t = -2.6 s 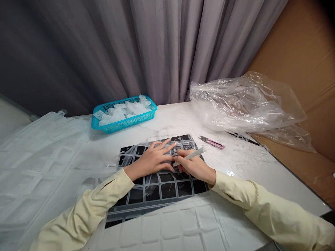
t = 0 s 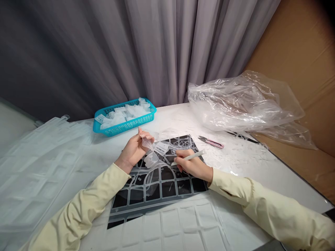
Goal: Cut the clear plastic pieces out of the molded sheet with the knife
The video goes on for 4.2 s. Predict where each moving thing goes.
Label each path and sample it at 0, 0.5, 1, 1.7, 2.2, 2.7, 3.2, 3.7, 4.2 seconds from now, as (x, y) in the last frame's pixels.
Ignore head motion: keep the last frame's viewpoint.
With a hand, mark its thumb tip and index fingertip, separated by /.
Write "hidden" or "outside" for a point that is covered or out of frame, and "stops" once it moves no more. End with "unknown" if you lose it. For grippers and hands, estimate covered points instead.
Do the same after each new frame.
silver craft knife: (189, 157) (189, 155) (189, 154) (189, 148) (185, 151) stops
small clear plastic piece: (148, 144) (109, 121) (105, 121) hidden hidden hidden hidden hidden hidden
left hand: (141, 129)/(140, 135) (88, 110)/(103, 112) (101, 119)/(97, 108) (166, 154)/(175, 148) (168, 156)/(173, 150) (165, 147)/(167, 148) (167, 154)/(174, 148) (162, 148)/(166, 147) (154, 138)/(157, 132)
right hand: (177, 161)/(184, 167) (176, 159)/(182, 164) (175, 158)/(183, 162) (177, 148)/(179, 154) (176, 152)/(180, 157) stops

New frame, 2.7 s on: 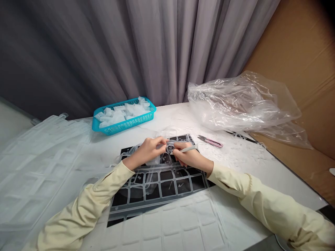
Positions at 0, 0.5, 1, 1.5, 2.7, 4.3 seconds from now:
silver craft knife: (184, 150) (185, 150) (184, 150) (185, 150) (172, 161) (182, 152)
clear molded plastic sheet: (165, 155) (168, 159) (167, 155) (165, 152) (152, 163) (163, 158)
left hand: (165, 146)/(166, 147) (167, 153)/(174, 147) (162, 147)/(165, 146) (154, 137)/(157, 131) (165, 155)/(166, 143) (162, 153)/(164, 143)
right hand: (175, 152)/(179, 157) (175, 152)/(177, 156) (175, 152)/(181, 155) (176, 152)/(180, 155) (163, 158)/(163, 159) (175, 139)/(170, 139)

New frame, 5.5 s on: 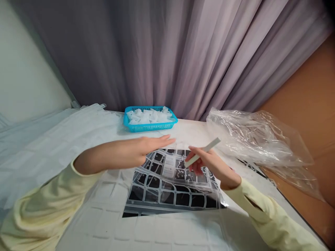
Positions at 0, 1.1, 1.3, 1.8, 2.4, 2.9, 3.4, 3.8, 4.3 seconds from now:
silver craft knife: (202, 152) (195, 166) (195, 167) (198, 167) (195, 166) (193, 167) (198, 165) (207, 150) (195, 144)
left hand: (139, 151)/(174, 141) (172, 173)/(166, 173) (174, 175)/(167, 175) (178, 174)/(172, 176) (177, 168)/(171, 169) (175, 168)/(170, 170) (177, 171)/(168, 171) (167, 155)/(168, 157) (179, 146)/(176, 153)
right hand: (189, 146)/(187, 162) (182, 169)/(190, 172) (181, 170)/(190, 174) (182, 169)/(190, 174) (183, 170)/(191, 174) (182, 169)/(190, 173) (187, 167)/(195, 170) (193, 147)/(192, 154) (183, 145)/(188, 147)

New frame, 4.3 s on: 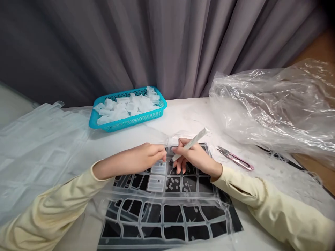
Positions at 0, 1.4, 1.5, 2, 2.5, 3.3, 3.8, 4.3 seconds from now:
silver craft knife: (189, 145) (194, 151) (195, 151) (189, 152) (189, 144) (185, 144) (184, 140) (183, 144)
left hand: (165, 153)/(162, 164) (140, 130)/(170, 131) (142, 133)/(171, 133) (155, 153)/(157, 136) (155, 157)/(146, 166) (170, 160)/(159, 167) (167, 157)/(158, 168) (158, 158)/(150, 169)
right hand: (171, 149)/(179, 151) (186, 140)/(179, 158) (187, 137)/(178, 158) (183, 134)/(175, 162) (170, 152)/(178, 149) (172, 155)/(174, 150) stops

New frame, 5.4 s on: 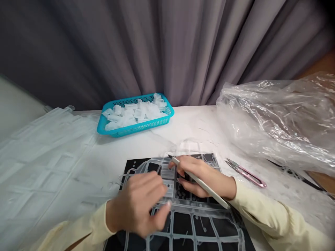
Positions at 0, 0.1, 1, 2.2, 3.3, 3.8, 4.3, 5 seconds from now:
silver craft knife: (199, 182) (196, 184) (183, 151) (179, 170) (177, 176) (181, 164) (190, 143) (176, 92)
small clear plastic piece: (167, 172) (167, 172) (159, 160) (156, 162) (157, 170) (161, 159) (173, 136) hidden
left hand: (167, 199)/(165, 199) (173, 223)/(179, 209) (178, 237)/(186, 215) (154, 175)/(162, 170) (157, 173)/(159, 180) (157, 175)/(157, 185) (155, 177)/(157, 187) (150, 171)/(159, 157)
right hand: (180, 180)/(182, 182) (179, 181)/(179, 186) (169, 153)/(171, 156) (171, 163)/(163, 167) (165, 164)/(167, 172) (171, 153)/(172, 160) (179, 135)/(184, 141) (151, 85)/(154, 97)

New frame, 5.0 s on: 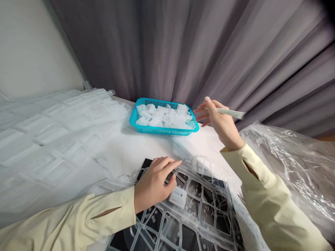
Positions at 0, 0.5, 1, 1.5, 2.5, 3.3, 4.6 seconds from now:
silver craft knife: (226, 112) (226, 185) (224, 187) (223, 199) (221, 190) (218, 191) (226, 192)
left hand: (173, 174)/(184, 163) (181, 202)/(193, 192) (177, 194)/(189, 191) (176, 193)/(185, 195) (185, 199)/(190, 190) (182, 204)/(188, 195) (183, 193)/(197, 188)
right hand: (206, 99)/(201, 109) (199, 180)/(207, 189) (197, 177)/(207, 193) (197, 187)/(206, 198) (195, 180)/(205, 194) (192, 186)/(208, 203) (201, 187)/(212, 200)

